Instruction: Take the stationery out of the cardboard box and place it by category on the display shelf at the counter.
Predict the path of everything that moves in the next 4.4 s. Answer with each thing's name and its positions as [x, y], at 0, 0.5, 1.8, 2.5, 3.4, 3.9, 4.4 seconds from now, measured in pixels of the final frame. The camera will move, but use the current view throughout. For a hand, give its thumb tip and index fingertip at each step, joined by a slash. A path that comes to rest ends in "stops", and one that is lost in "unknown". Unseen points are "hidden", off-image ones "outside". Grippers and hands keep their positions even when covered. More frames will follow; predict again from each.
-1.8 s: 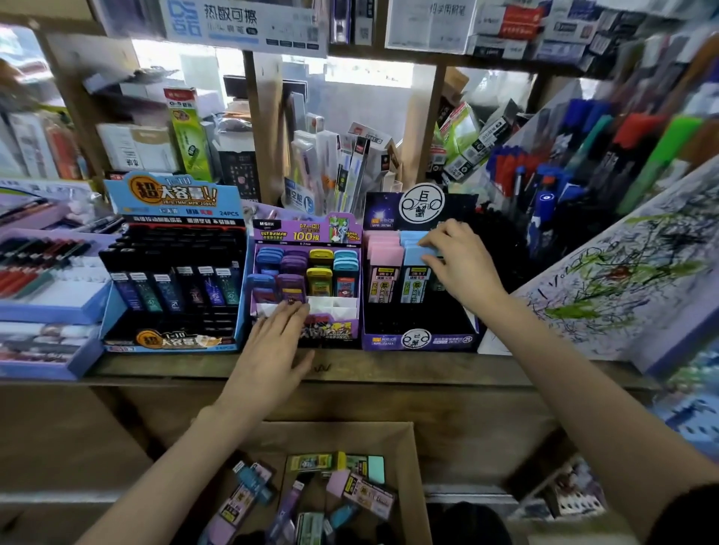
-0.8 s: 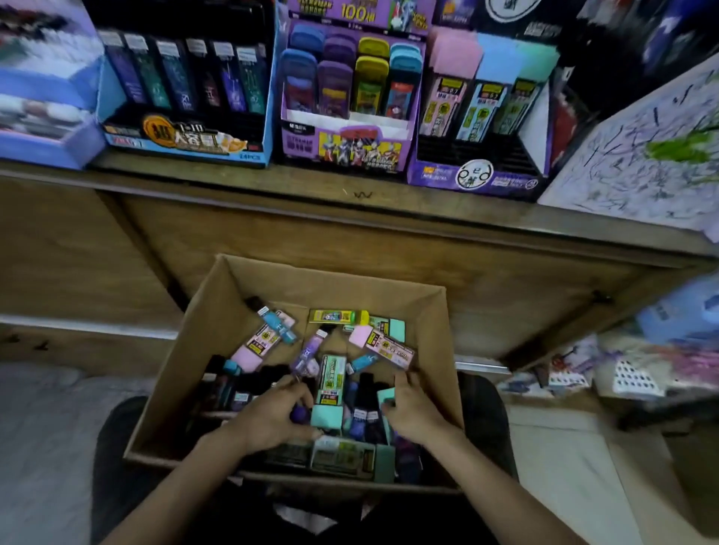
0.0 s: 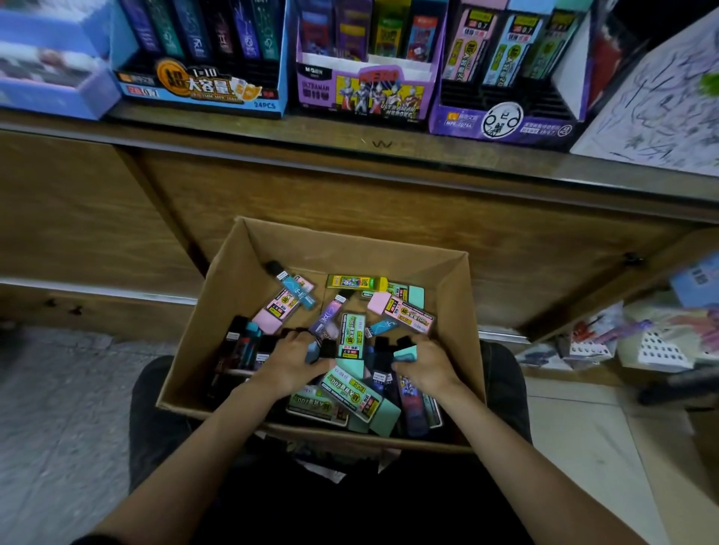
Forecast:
blue cartoon lead case: [411, 402] [405, 383] [355, 323] [356, 267] outside outside outside
mint green lead case: [407, 364] [399, 353] [375, 318] [347, 280] [302, 116] [210, 81] [201, 78]
mint green lead case: [359, 399] [358, 388] [343, 291] [335, 301] [281, 126] [171, 75] [162, 77]
left hand: [334, 359]/[317, 344] [331, 354]/[333, 355] [360, 272]/[364, 277] [358, 250]/[363, 250] [301, 61]/[298, 81] [202, 16]/[206, 47] [191, 8]/[207, 50]
right hand: [393, 365]/[401, 343] [383, 350]/[386, 339] [371, 275]/[364, 274] [349, 275]/[362, 258] [447, 9]/[452, 22] outside outside

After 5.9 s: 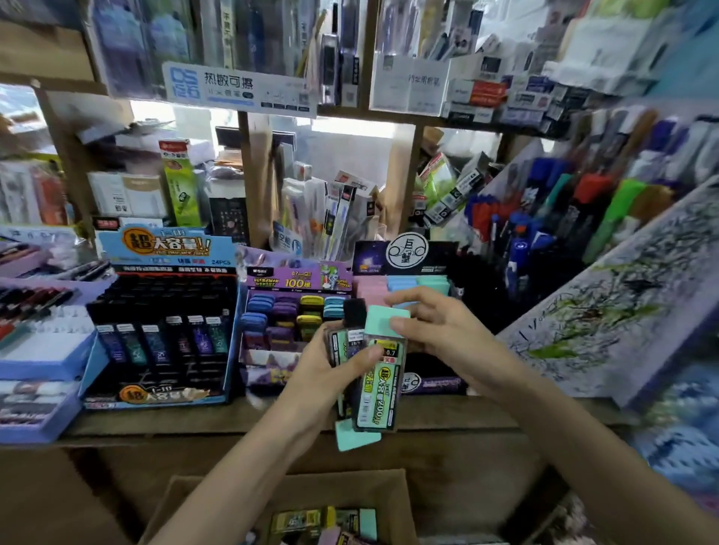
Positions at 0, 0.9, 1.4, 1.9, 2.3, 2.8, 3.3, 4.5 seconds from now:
mint green lead case: [381, 369] [436, 306] [433, 312] stops
mint green lead case: [347, 391] [330, 374] [330, 376] [282, 387] [113, 420] [40, 449] [49, 442] [65, 447]
indigo lead tube with black cap: [356, 348] [335, 345] [335, 347] [293, 357] [195, 297] [180, 322] [176, 322] [181, 325]
left hand: [380, 353]/[363, 325] [346, 324]/[340, 312] [348, 326]/[340, 316] [304, 335]/[300, 322] [118, 358]/[126, 356] [28, 386]/[51, 380] [33, 385]/[61, 376] [52, 393]/[75, 383]
right hand: [387, 325]/[382, 308] [440, 294]/[441, 284] [441, 294]/[441, 281] [292, 322]/[300, 310] [206, 267]/[214, 259] [177, 305]/[183, 297] [173, 305]/[174, 298] [187, 302]/[188, 299]

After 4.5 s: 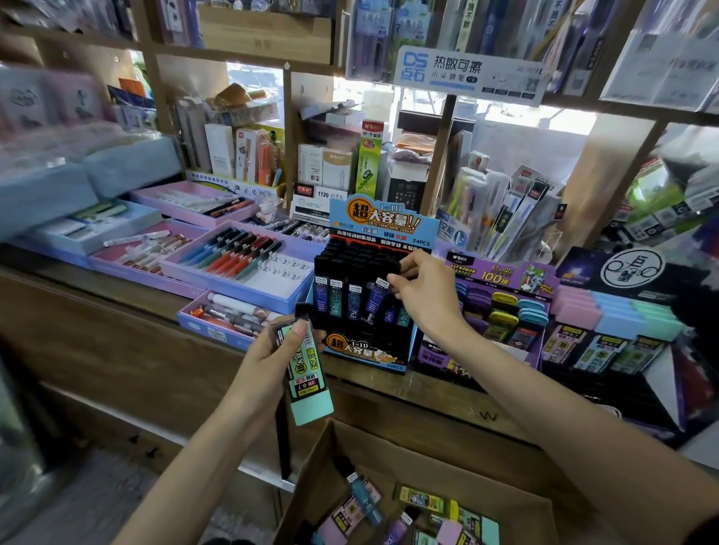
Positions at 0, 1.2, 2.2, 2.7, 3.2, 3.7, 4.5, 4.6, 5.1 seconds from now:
mint green lead case: [304, 372] [339, 370] [322, 373] [379, 336] [555, 333] [643, 345] [641, 352] [651, 355] [650, 357]
indigo lead tube with black cap: [379, 293] [409, 302] [387, 305] stops
left hand: [304, 326]/[311, 322] [349, 320]/[351, 317] [321, 329]/[329, 325] [360, 297]/[371, 297] [487, 364]/[487, 361] [582, 418]/[584, 382] [571, 421]/[579, 397] [559, 437]/[569, 412] outside
right hand: [389, 274]/[395, 271] [424, 267]/[423, 266] [390, 293]/[406, 312] [400, 379]/[399, 361] [614, 320]/[612, 310] [680, 330]/[668, 323] [689, 323]/[681, 310] [682, 339]/[670, 321] outside

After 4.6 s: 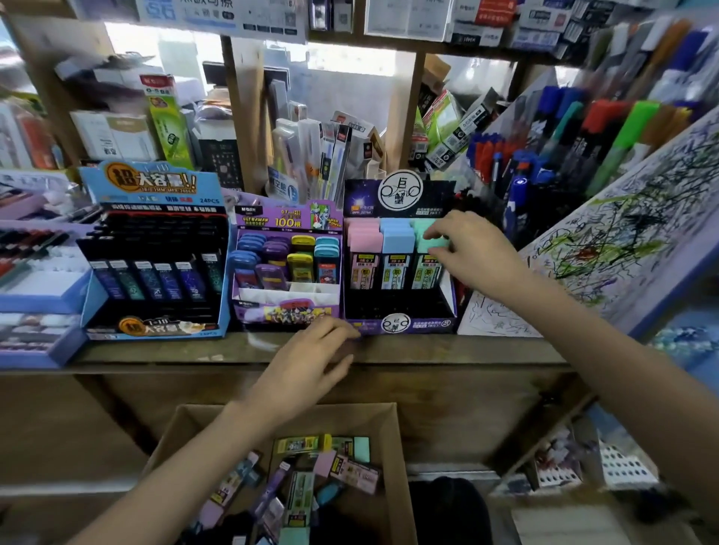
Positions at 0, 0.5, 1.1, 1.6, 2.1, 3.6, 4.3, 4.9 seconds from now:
dark blue-gray lead tube with black cap: hidden hidden outside outside outside [261, 399] [184, 259] [194, 271]
blue lead tube with black cap: hidden hidden hidden hidden outside [227, 405] [84, 384] [84, 384]
blue lead tube with black cap: hidden hidden hidden hidden hidden [200, 412] [34, 389] [39, 387]
left hand: [353, 354]/[362, 330] outside/[244, 542] outside/[282, 532] outside outside [230, 403]/[238, 382] [78, 360]/[87, 363] [83, 358]/[88, 363]
right hand: [431, 244]/[426, 231] [345, 533]/[346, 528] outside/[344, 531] outside outside [257, 358]/[241, 368] [192, 233]/[196, 220] [198, 252]/[202, 231]

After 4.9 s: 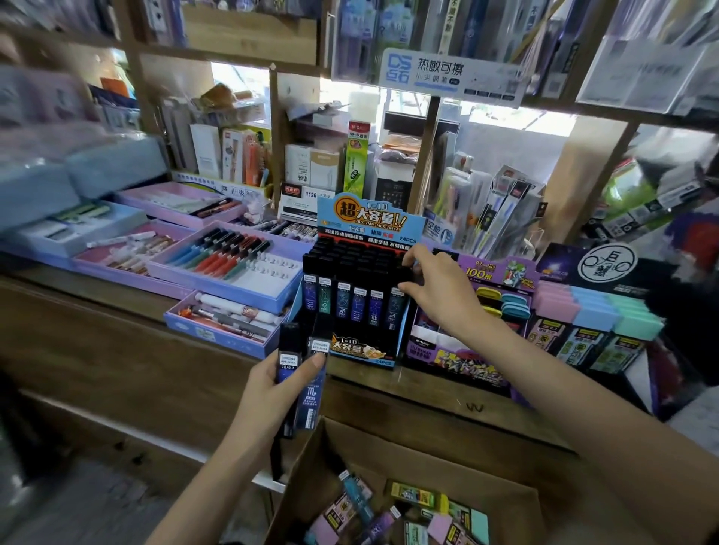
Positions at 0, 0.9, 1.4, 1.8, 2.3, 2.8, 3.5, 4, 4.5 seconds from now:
blue lead tube with black cap: [312, 382] [330, 277] [312, 285] [309, 292] stops
blue lead tube with black cap: [289, 376] [253, 376] [240, 381] [243, 383] [277, 386] [334, 280] [324, 296] stops
black and red lead tube: hidden hidden hidden hidden [269, 387] [242, 397] [243, 402] [297, 375] [355, 291]
left hand: [323, 360]/[321, 365] [267, 348]/[277, 349] [253, 362]/[264, 370] [255, 361]/[266, 371] [289, 362]/[297, 371] [250, 362]/[266, 375] [249, 365]/[257, 380] [301, 345]/[312, 349] [315, 350]/[307, 322]
right hand: [397, 281]/[404, 263] [336, 256]/[339, 252] [309, 272]/[317, 263] [304, 276]/[330, 293] [285, 337]/[296, 355] [341, 254]/[344, 263] [321, 278]/[335, 289] [300, 336]/[310, 353] [360, 268]/[359, 268]

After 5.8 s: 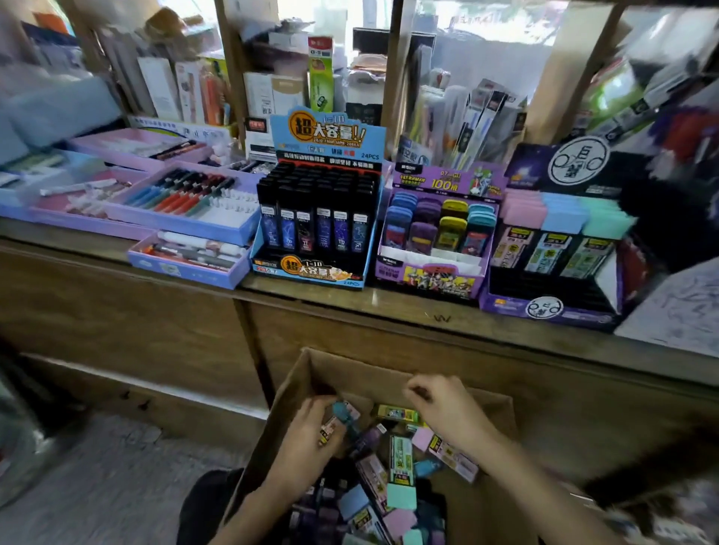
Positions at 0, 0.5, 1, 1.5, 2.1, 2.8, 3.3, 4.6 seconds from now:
pink lead case: [330, 429] [330, 429] [342, 437] [344, 436] [343, 427] [395, 418] [387, 418] [272, 309]
pink lead case: [447, 454] [441, 446] [418, 488] [437, 512] [447, 480] [433, 433] [415, 411] [276, 279]
teal lead tube with black cap: [343, 414] [343, 414] [343, 414] [343, 414] [387, 427] [404, 379] [415, 393] [358, 223]
left hand: [343, 421]/[341, 397] [360, 460]/[343, 419] [350, 450]/[334, 439] [355, 455]/[323, 435] [339, 422]/[341, 419] [409, 379]/[425, 389] [415, 430]/[415, 391] [284, 296]/[290, 275]
right hand: [403, 389]/[397, 394] [434, 447]/[442, 418] [408, 492]/[414, 459] [428, 512]/[428, 488] [433, 478]/[434, 467] [420, 418]/[419, 404] [432, 375]/[408, 371] [366, 177]/[373, 175]

